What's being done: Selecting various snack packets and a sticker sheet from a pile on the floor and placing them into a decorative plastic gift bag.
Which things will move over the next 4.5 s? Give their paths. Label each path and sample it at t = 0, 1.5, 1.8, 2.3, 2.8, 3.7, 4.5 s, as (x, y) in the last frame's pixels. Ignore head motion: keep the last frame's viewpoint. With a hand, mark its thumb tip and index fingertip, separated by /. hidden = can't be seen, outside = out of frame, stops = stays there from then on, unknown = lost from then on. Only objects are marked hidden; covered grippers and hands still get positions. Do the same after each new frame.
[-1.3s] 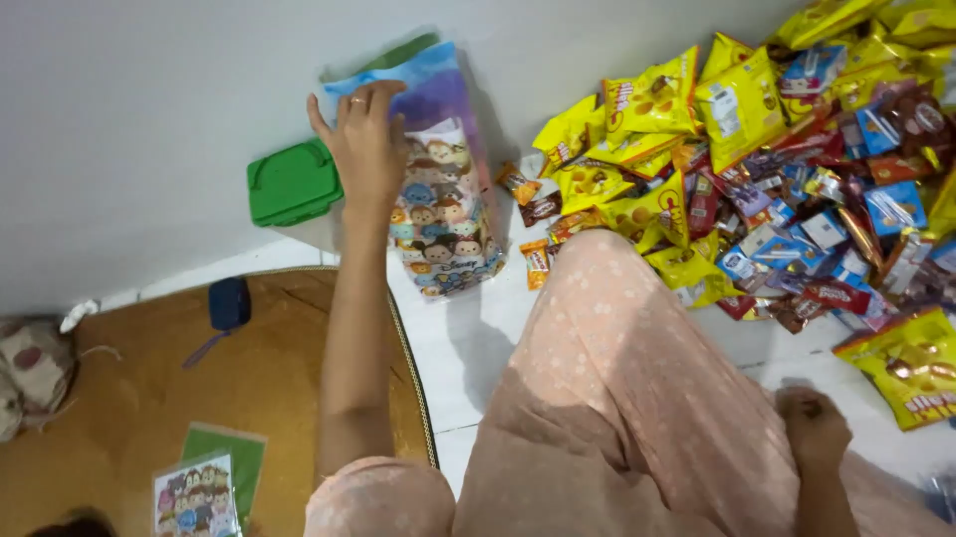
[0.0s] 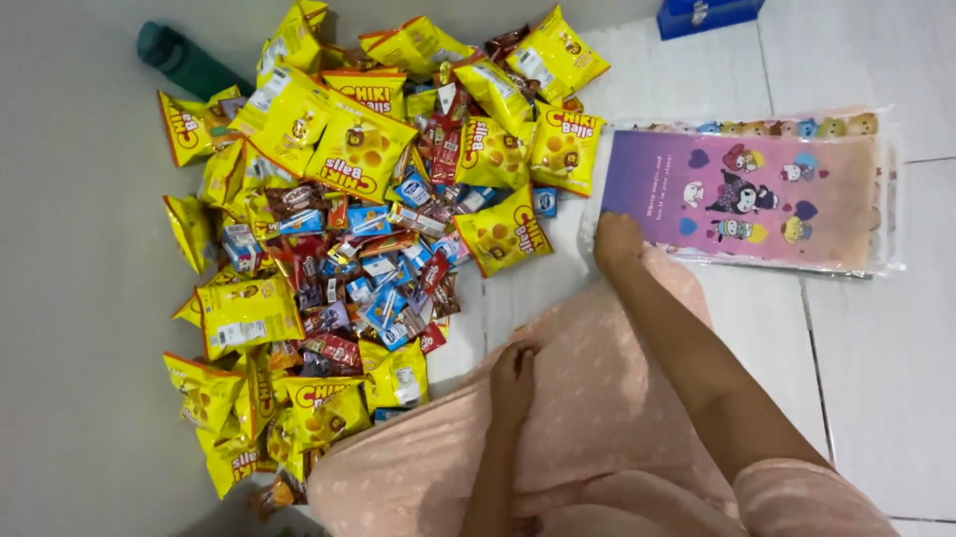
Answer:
pink and purple cartoon gift bag: (742, 197) (471, 314) (474, 284) (436, 267) (433, 254) (437, 278) (438, 276)
left hand: (527, 348)/(535, 341) (433, 395)/(432, 378) (451, 375)/(449, 371) (432, 347)/(411, 338) (444, 353)/(442, 345) (440, 360)/(444, 345) (442, 366)/(446, 337)
right hand: (608, 237)/(607, 233) (501, 369)/(489, 378) (533, 335)/(532, 327) (486, 327)/(482, 313) (498, 314)/(492, 306) (559, 258)/(543, 232) (565, 211)/(577, 193)

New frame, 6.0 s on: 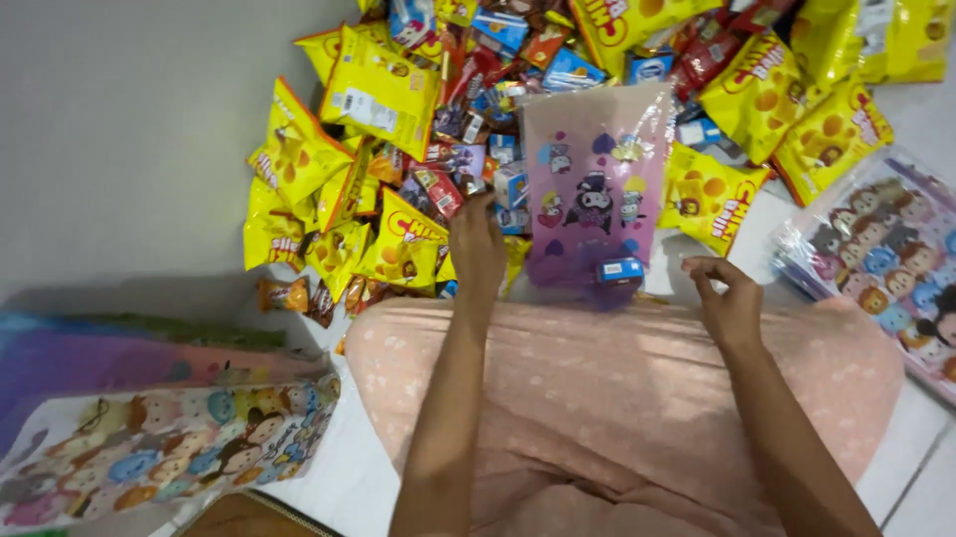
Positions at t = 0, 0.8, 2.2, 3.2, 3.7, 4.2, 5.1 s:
small red-orange snack packet: hidden (517, 215) (559, 264) (559, 264) (559, 264) (559, 264) hidden
gold and orange wafer packet: (654, 298) (654, 298) (714, 270) (584, 288) (577, 288) hidden hidden
red rectangular snack packet: (439, 191) (439, 191) (439, 191) (439, 191) (443, 184) (452, 215) (504, 233)
left hand: (491, 222)/(494, 194) (501, 228)/(501, 215) (566, 315)/(569, 303) (481, 244)/(491, 234) (452, 193)/(409, 175) (438, 212)/(439, 225) (485, 228)/(478, 214)
right hand: (697, 272)/(688, 264) (673, 267)/(667, 253) (742, 284)/(749, 286) outside (580, 283)/(571, 275) (560, 265)/(562, 248) (554, 276)/(555, 249)

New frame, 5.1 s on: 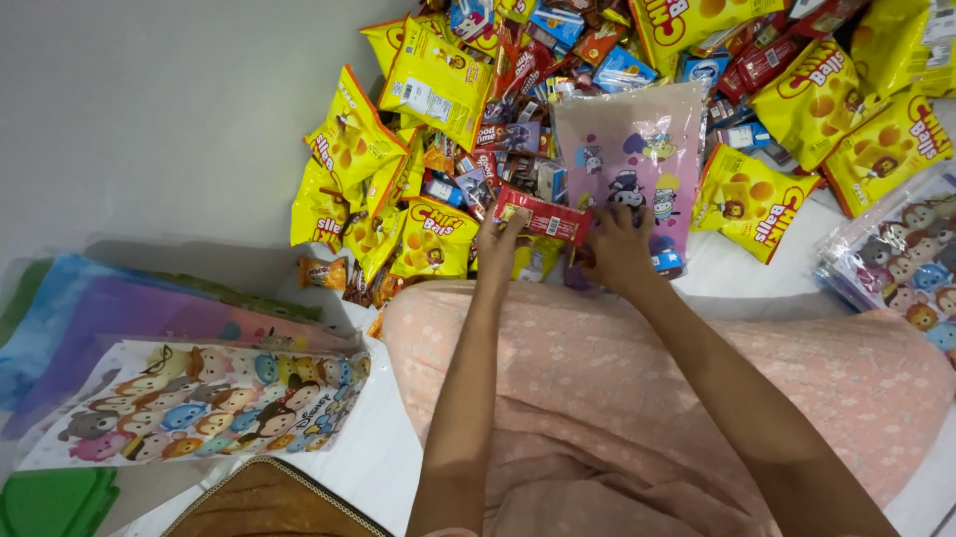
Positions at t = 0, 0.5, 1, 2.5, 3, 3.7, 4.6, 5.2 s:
small brown snack packet: hidden hidden hidden (595, 39) (571, 45) (614, 248) stops
left hand: (523, 212)/(517, 199) (612, 258)/(612, 228) (605, 301)/(617, 270) (550, 87)/(595, 64) (580, 55)/(566, 55) (614, 249)/(608, 247) (520, 117)/(519, 98) (576, 228)/(575, 213)
right hand: (586, 267)/(588, 241) (624, 278)/(628, 242) (631, 289)/(631, 252) (619, 300)/(628, 255) (625, 292)/(630, 254) (631, 278)/(642, 249) (624, 287)/(637, 251) (620, 277)/(636, 250)

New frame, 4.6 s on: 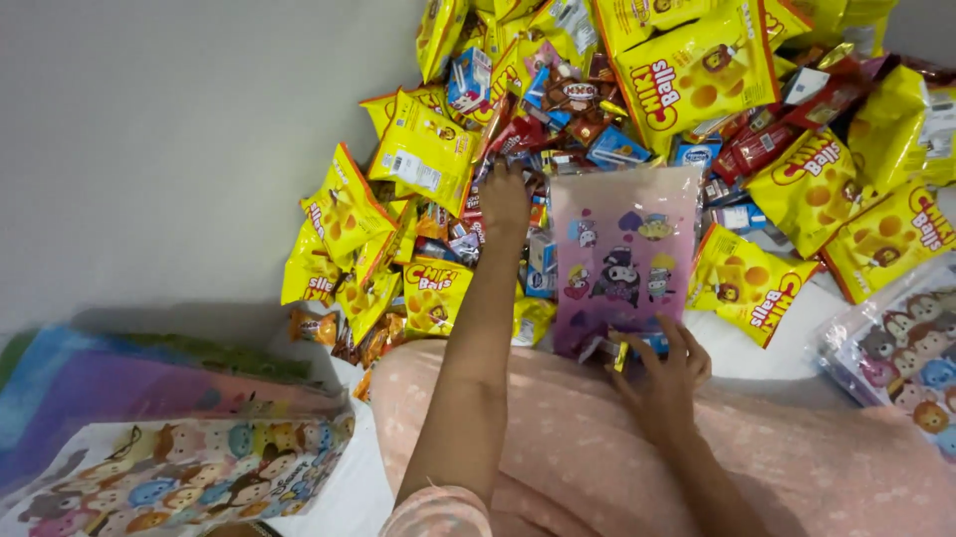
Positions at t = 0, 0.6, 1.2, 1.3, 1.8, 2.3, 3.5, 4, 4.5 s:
pink and purple cartoon gift bag: (618, 265) (618, 265) (618, 265) (618, 265) (617, 261) (622, 256) (658, 369) (645, 309) (550, 240)
gold and orange wafer packet: (620, 357) (620, 357) (620, 357) (620, 357) (620, 357) (602, 329) hidden hidden hidden
small dark and gold candy packet: hidden (542, 317) (582, 348) (582, 350) (583, 347) (568, 324) hidden hidden hidden
left hand: (514, 183)/(514, 166) (559, 311)/(559, 297) (590, 345)/(584, 338) (577, 356)/(581, 341) (562, 351)/(564, 352) (552, 339)/(549, 336) (536, 354)/(518, 327) (541, 336)/(518, 246) (554, 308)/(554, 309)
right hand: (610, 368)/(623, 334) (606, 358)/(622, 333) (617, 378)/(641, 323) (665, 359)/(678, 317) (674, 348)/(666, 331) (691, 331)/(691, 326) (872, 325)/(892, 330) (652, 371)/(669, 305) (651, 378)/(678, 365)

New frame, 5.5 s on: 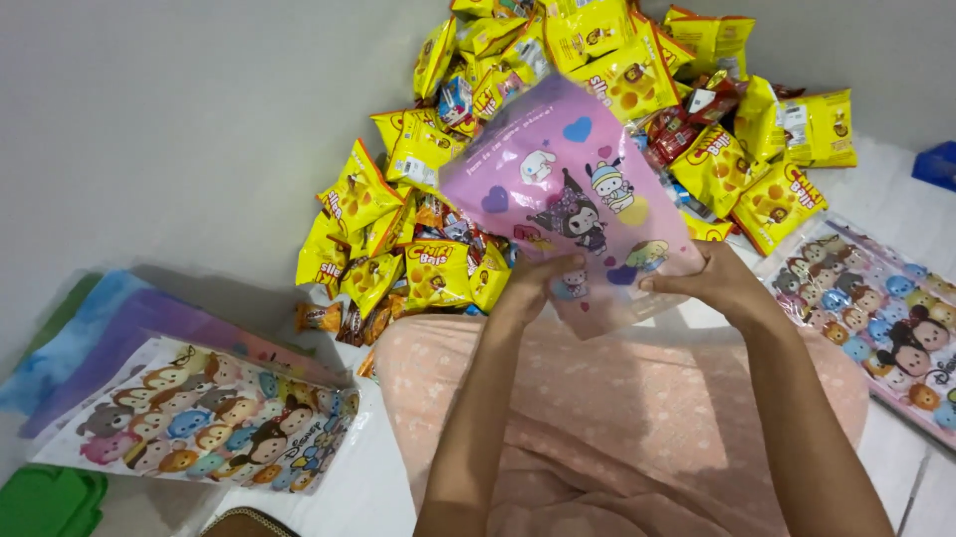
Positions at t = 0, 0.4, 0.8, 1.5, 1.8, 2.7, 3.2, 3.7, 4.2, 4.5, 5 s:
pink and purple cartoon gift bag: (575, 209) (564, 199) (573, 211) (589, 195) (624, 188) (611, 237) (631, 227) (616, 218) (592, 235) (601, 236) (601, 237)
left hand: (587, 258)/(577, 229) (563, 239)/(569, 239) (551, 210)/(555, 213) (568, 266)/(559, 253) (628, 273)/(586, 228) (608, 308)/(588, 258) (616, 303)/(593, 247) (596, 269)/(585, 258) (577, 254)/(572, 239) (585, 239)/(571, 226) (607, 276)/(600, 257)
right hand: (640, 290)/(645, 265) (650, 282)/(646, 262) (639, 280)/(633, 259) (658, 265)/(653, 257) (647, 278)/(652, 253) (665, 273)/(657, 283) (664, 297)/(632, 272) (638, 307)/(649, 267) (634, 322)/(635, 265) (628, 297)/(649, 250) (657, 283)/(649, 261)

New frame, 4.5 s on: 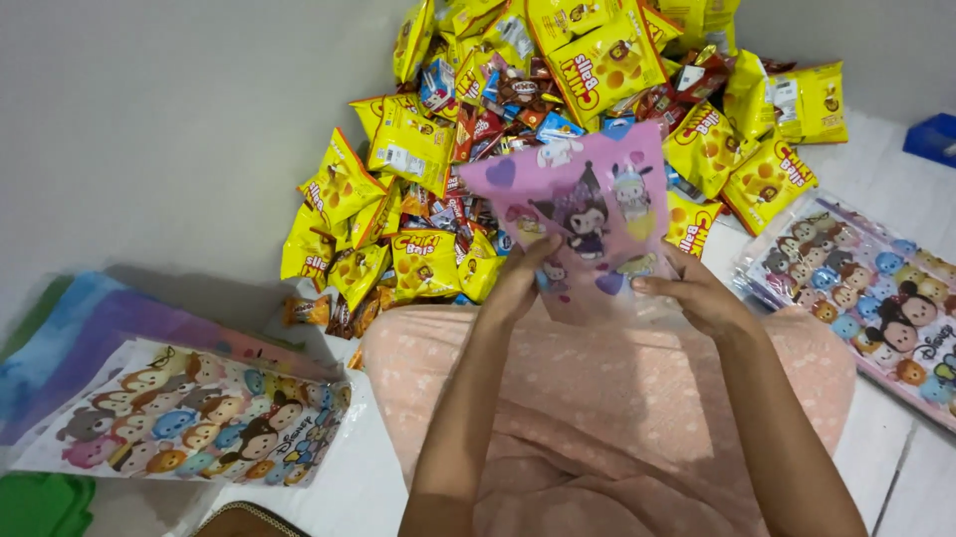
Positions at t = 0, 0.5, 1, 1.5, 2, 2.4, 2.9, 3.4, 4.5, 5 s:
pink and purple cartoon gift bag: (583, 221) (583, 221) (596, 210) (609, 202) (614, 197) (614, 194) (586, 244) (597, 275) (612, 255) (619, 266)
left hand: (566, 225)/(553, 211) (589, 261)/(582, 242) (585, 253)/(568, 239) (532, 219)/(535, 208) (592, 270)/(566, 219) (554, 225)/(551, 242) (541, 282)/(537, 275) (558, 297)/(556, 276) (573, 198)/(563, 185) (565, 214)/(577, 214)
right hand: (610, 283)/(633, 233) (640, 266)/(633, 244) (653, 268)/(643, 246) (654, 261)/(652, 229) (664, 266)/(657, 247) (651, 249)/(647, 225) (628, 295)/(627, 279) (635, 289)/(636, 251) (693, 187)/(706, 163) (695, 223)/(678, 217)

